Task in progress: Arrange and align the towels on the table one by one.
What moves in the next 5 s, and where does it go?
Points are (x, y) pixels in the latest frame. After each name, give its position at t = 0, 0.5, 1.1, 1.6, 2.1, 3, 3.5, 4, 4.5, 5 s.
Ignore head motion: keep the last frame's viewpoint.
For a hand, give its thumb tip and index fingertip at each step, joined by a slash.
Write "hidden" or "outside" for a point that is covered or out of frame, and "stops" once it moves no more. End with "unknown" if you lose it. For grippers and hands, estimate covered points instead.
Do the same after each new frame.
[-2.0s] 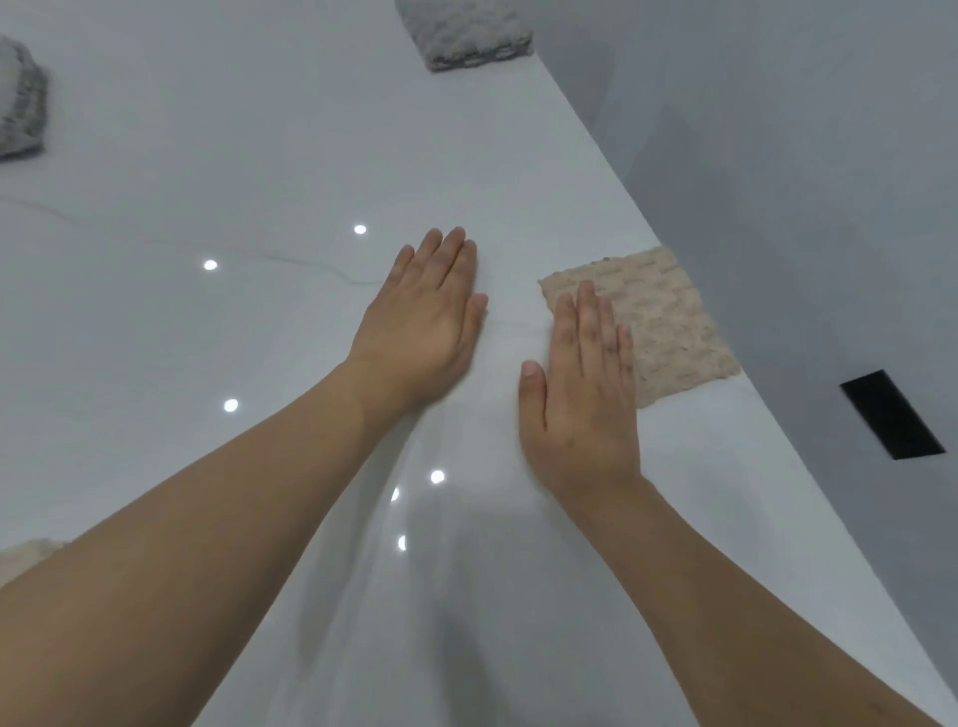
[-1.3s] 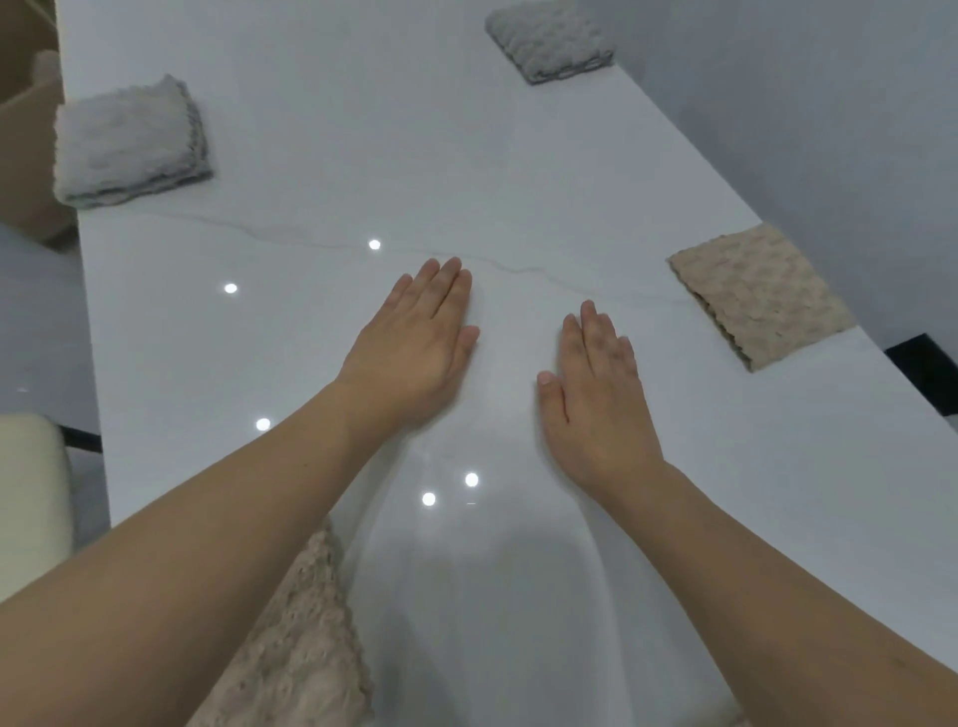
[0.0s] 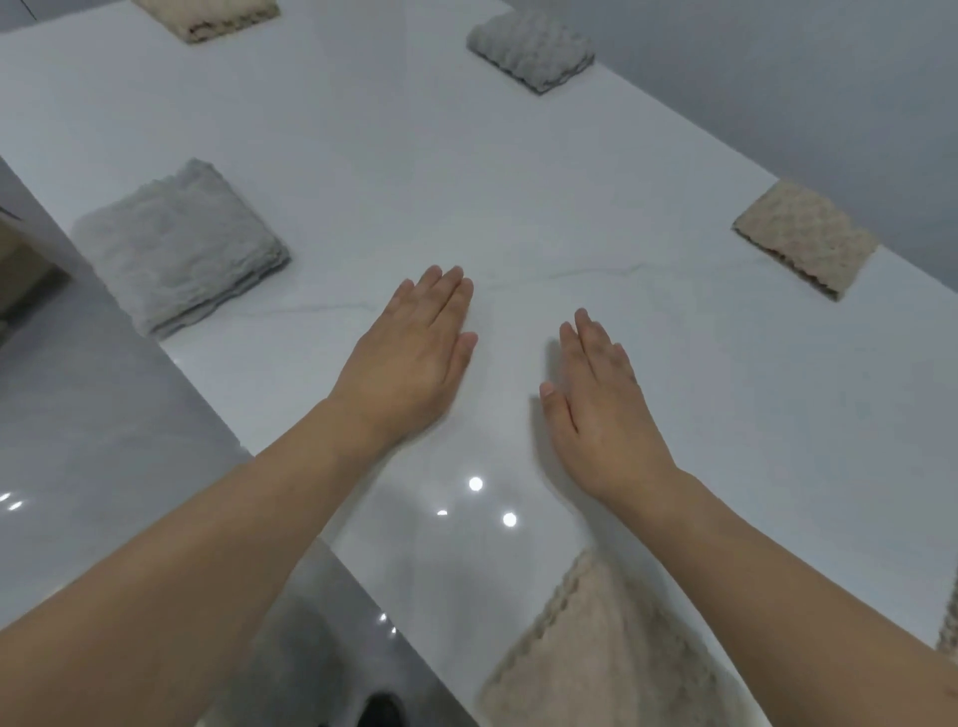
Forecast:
folded gray towel: (183, 247) (183, 247) (183, 247) (197, 253) (198, 257) (223, 293) (233, 295) (210, 276) (223, 287) (227, 310)
left hand: (467, 331)/(457, 286) (348, 269)/(337, 225) (179, 207)/(156, 172) (68, 211)/(53, 210) (91, 212)/(61, 202) (161, 184)/(152, 165) (158, 184)/(151, 163) (137, 159)/(190, 145) (166, 190)/(219, 175) (202, 154)/(250, 136)
right hand: (553, 381)/(565, 324) (428, 310)/(441, 265) (274, 207)/(280, 174) (207, 185)/(210, 163) (196, 189)/(195, 166) (215, 221)/(216, 186) (225, 218)/(233, 190) (209, 226)/(272, 204) (203, 218)/(272, 206) (265, 188)/(337, 188)

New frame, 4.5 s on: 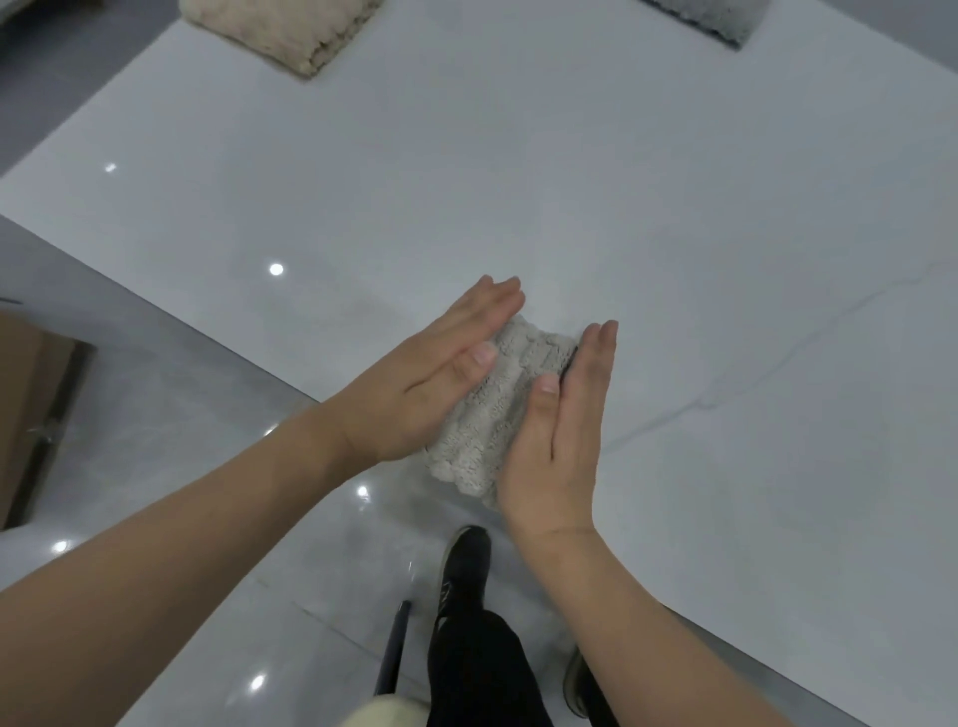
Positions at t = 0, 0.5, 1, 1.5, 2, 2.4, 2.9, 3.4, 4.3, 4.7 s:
folded gray towel: (711, 18) (711, 18) (711, 18) (711, 18) (711, 18) (711, 18) outside outside outside outside
left hand: (488, 348)/(511, 298) (524, 292)/(524, 232) (662, 163)/(655, 113) (621, 41)/(624, 2) outside outside outside outside stops
right hand: (551, 374)/(595, 326) (619, 320)/(651, 277) (718, 192)/(738, 157) (660, 100)/(691, 82) (757, 27)/(797, 5) outside outside outside (735, 3)/(779, 14) (737, 7)/(778, 20)

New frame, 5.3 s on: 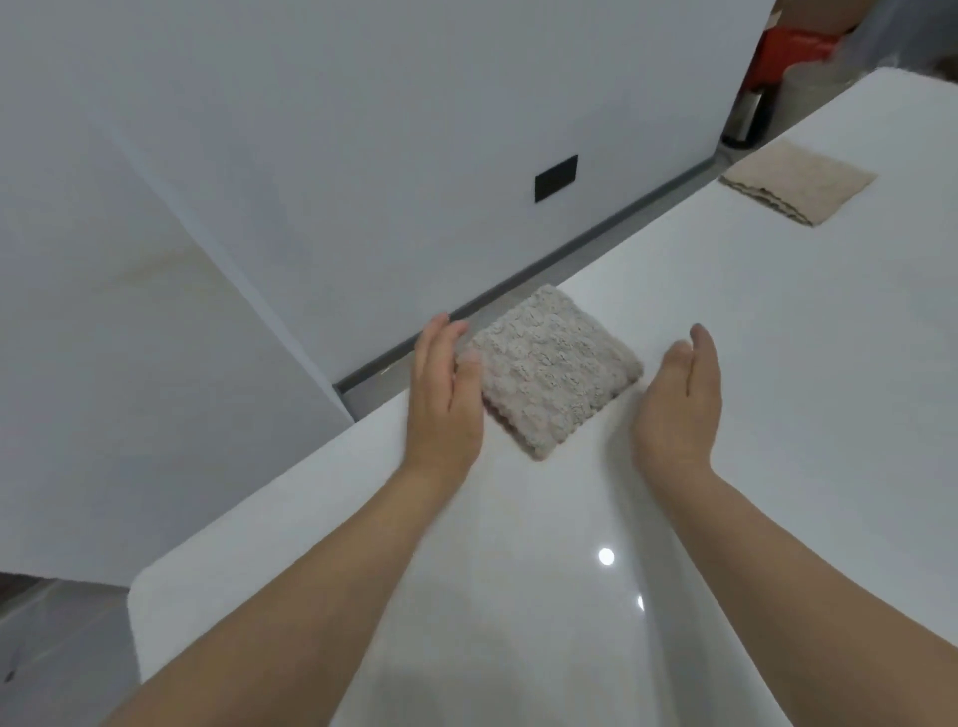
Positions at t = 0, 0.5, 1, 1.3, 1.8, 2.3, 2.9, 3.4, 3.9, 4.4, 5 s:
folded gray towel: (549, 370) (534, 357) (542, 353) (540, 360) stops
left hand: (470, 353)/(471, 322) (502, 281)/(530, 289) (524, 330)/(540, 305) (516, 333)/(526, 300) (479, 366)/(470, 313) (387, 647)/(349, 552) outside outside outside outside outside
right hand: (687, 349)/(698, 326) (601, 346)/(645, 328) (565, 350)/(607, 322) (568, 364)/(607, 329) (583, 429)/(604, 368) (552, 722)/(535, 589) outside outside outside outside outside

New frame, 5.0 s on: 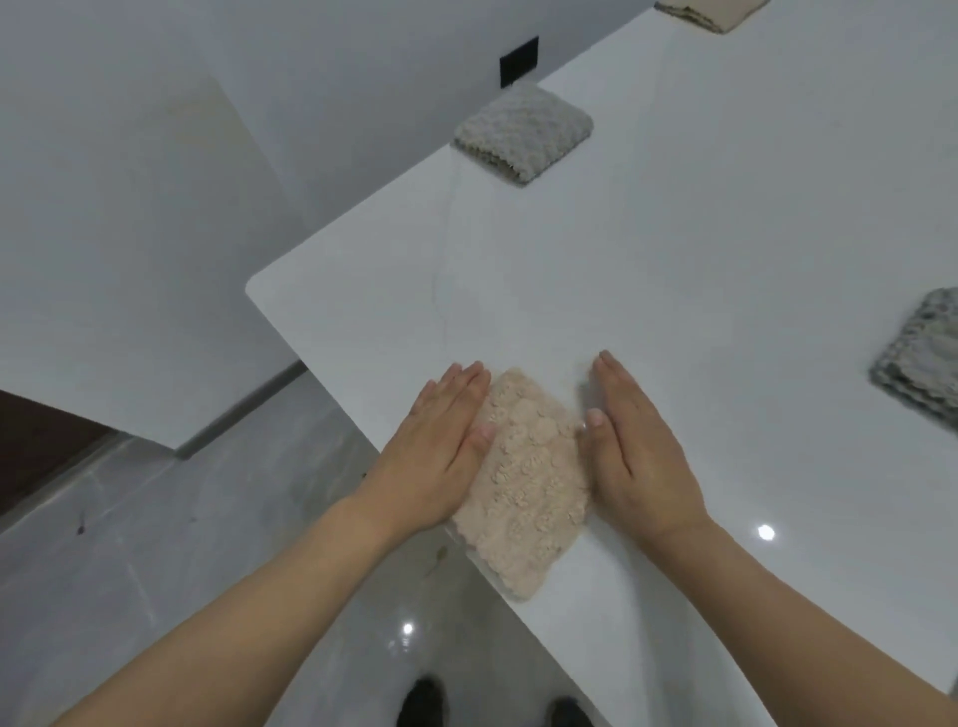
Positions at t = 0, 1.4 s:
left hand: (490, 418)/(484, 369) (511, 414)/(537, 371)
right hand: (594, 409)/(597, 359) (565, 444)/(614, 411)

